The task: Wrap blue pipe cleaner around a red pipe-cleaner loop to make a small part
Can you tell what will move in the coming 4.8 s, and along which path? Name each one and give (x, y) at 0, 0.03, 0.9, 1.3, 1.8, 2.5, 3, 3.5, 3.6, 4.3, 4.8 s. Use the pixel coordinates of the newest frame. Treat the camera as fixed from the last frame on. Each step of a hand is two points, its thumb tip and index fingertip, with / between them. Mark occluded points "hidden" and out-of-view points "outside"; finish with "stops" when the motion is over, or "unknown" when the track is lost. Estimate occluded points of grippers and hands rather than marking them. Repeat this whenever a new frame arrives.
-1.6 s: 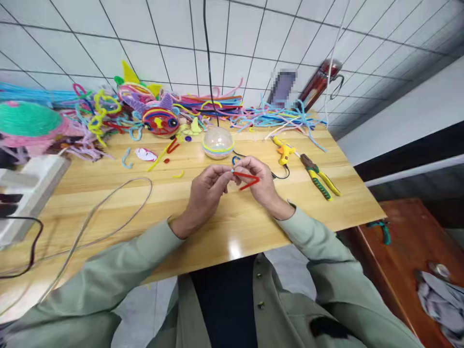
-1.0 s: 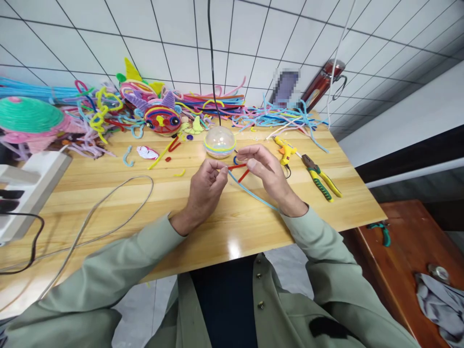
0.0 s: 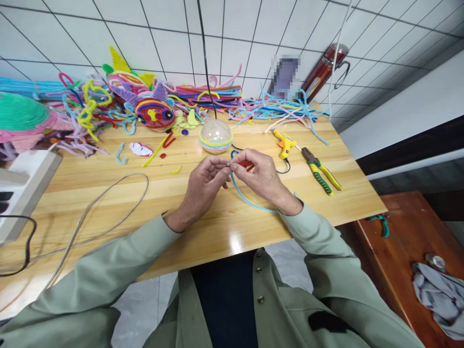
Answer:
long light blue pipe cleaner: (246, 201) (246, 201) (247, 201) (248, 200) (248, 202) (252, 199) (252, 199) (252, 199) (252, 199) (252, 200) (255, 197)
left hand: (234, 168)/(227, 165) (234, 168)/(227, 165) (235, 170)/(227, 168) (237, 170)/(226, 169) (239, 171)/(227, 171) (242, 172)/(229, 171) (242, 172)/(231, 172) (242, 173)/(231, 172) (242, 173)/(231, 173) (239, 174)/(231, 175) (238, 170)/(231, 174)

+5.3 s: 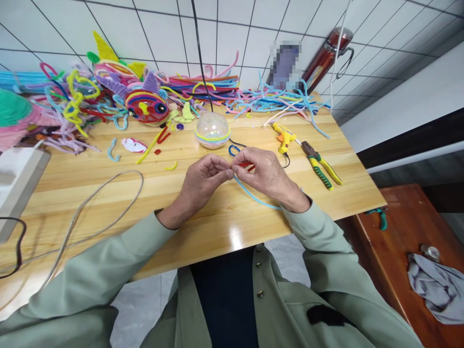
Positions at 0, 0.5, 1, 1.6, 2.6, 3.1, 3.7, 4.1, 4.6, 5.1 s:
bent red pipe cleaner: (245, 165) (246, 162) (248, 160) (238, 147) (235, 144) (231, 137) (239, 146) (240, 148) stops
long light blue pipe cleaner: (253, 196) (255, 192) (255, 191) (253, 187) (233, 161) (230, 157) (234, 163) stops
left hand: (243, 173)/(228, 169) (241, 170)/(224, 165) (237, 166)/(228, 170) (226, 164)/(221, 168) (223, 159)/(217, 161) (220, 156)/(213, 158) (227, 162)/(219, 163) (229, 164)/(220, 161) (227, 165)/(223, 161) (226, 164)/(222, 156)
right hand: (234, 166)/(233, 170) (235, 166)/(234, 166) (238, 162)/(238, 165) (247, 145)/(246, 139) (231, 166)/(236, 160) (232, 151)/(233, 153) (234, 157)/(238, 161) (234, 159)/(244, 163) stops

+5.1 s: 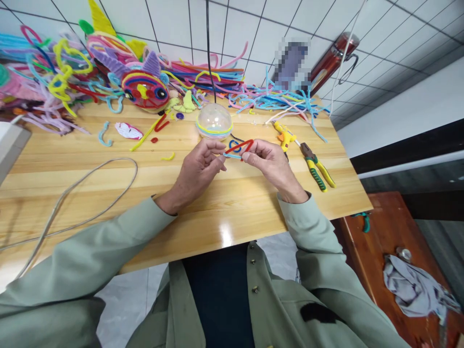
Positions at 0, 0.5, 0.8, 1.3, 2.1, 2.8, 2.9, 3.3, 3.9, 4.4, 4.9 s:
bent red pipe cleaner: (244, 145) (244, 145) (237, 153) (233, 157) (230, 163) (229, 164) (229, 164) (225, 162) (242, 140) (236, 155) (242, 158)
long light blue pipe cleaner: (236, 157) (237, 159) (232, 167) (225, 172) (223, 177) (223, 178) (223, 178) (222, 177) (233, 151) (225, 153) (224, 156)
left hand: (228, 158)/(224, 150) (233, 163)/(232, 152) (233, 159)/(226, 156) (229, 158)/(219, 163) (234, 161)/(214, 173) (232, 161)/(209, 172) (234, 160)/(209, 172) (231, 157)/(208, 169) (234, 156)/(224, 150) (235, 155)/(223, 158) (233, 157)/(228, 154)
right hand: (238, 154)/(244, 159) (239, 156)/(245, 159) (231, 164)/(240, 169) (227, 168)/(236, 173) (225, 172)/(235, 178) (224, 173)/(238, 179) (224, 173)/(238, 179) (223, 173)/(235, 178) (234, 149)/(240, 156) (226, 159)/(225, 150) (227, 156)/(228, 158)

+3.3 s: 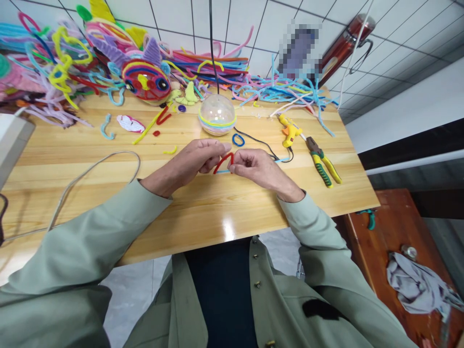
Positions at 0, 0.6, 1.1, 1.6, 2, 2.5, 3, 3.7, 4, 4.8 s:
bent red pipe cleaner: (228, 156) (246, 133) (240, 148) (246, 151) (246, 153) (247, 153) (246, 151) (243, 149) (247, 152) (247, 153)
long light blue pipe cleaner: (225, 171) (237, 144) (228, 146) (228, 149) (230, 152) (232, 164) (234, 159) (224, 142) (227, 144) (232, 156)
left hand: (234, 150)/(211, 163) (237, 149)/(227, 143) (238, 148)/(226, 151) (237, 150)/(231, 148) (236, 152)/(235, 147) (240, 153)/(239, 152) (235, 159)/(231, 153) (232, 145)/(227, 138) (234, 147)/(225, 143) (238, 151)/(230, 148)
right hand: (226, 167)/(238, 173) (237, 142)/(244, 150) (229, 152)/(228, 143) (230, 149)/(231, 152) (232, 149)/(233, 153) (231, 148)/(233, 153) (235, 146)/(237, 148) (233, 144)/(234, 151) stops

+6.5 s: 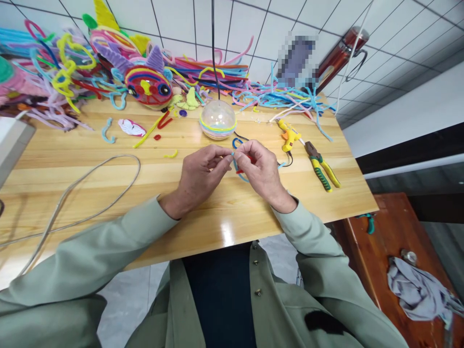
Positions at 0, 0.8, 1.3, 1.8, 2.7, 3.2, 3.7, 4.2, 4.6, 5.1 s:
bent red pipe cleaner: (241, 171) (243, 171) (242, 170) (250, 157) (248, 152) (241, 148) (242, 149) (246, 151) (250, 154) (244, 155)
long light blue pipe cleaner: (238, 170) (244, 175) (245, 171) (236, 157) (244, 167) (249, 166) (249, 174) (247, 178) stops
left hand: (239, 157)/(233, 159) (234, 157)/(235, 161) (236, 159)/(233, 163) (242, 157)/(234, 159) (234, 159)/(225, 160) (228, 155)/(224, 156) (237, 159)/(226, 160) (241, 159)/(227, 161) (243, 156)/(230, 162) (241, 157)/(226, 163)
right hand: (230, 150)/(236, 159) (227, 150)/(237, 159) (229, 153)/(237, 159) (232, 152)/(233, 155) (232, 150)/(237, 155) (244, 141)/(245, 150) (243, 142)/(243, 149) (232, 151)/(235, 153) (231, 153)/(234, 159) (231, 156)/(231, 160)

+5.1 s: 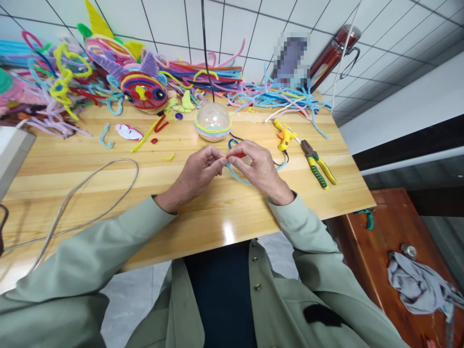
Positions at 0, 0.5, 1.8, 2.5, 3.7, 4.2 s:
bent red pipe cleaner: (239, 156) (229, 137) (234, 144) (232, 139) (234, 143) (232, 140)
long light blue pipe cleaner: (240, 179) (240, 169) (224, 154) (223, 152) stops
left hand: (235, 158)/(222, 164) (222, 145)/(211, 153) (220, 148)/(214, 154) (214, 145)/(212, 152) (221, 142)/(214, 152) (231, 155)/(222, 162)
right hand: (226, 157)/(227, 161) (232, 147)/(235, 128) (223, 154)/(225, 152) (225, 153)/(228, 158) (225, 150)/(231, 153) (224, 148)/(230, 153)

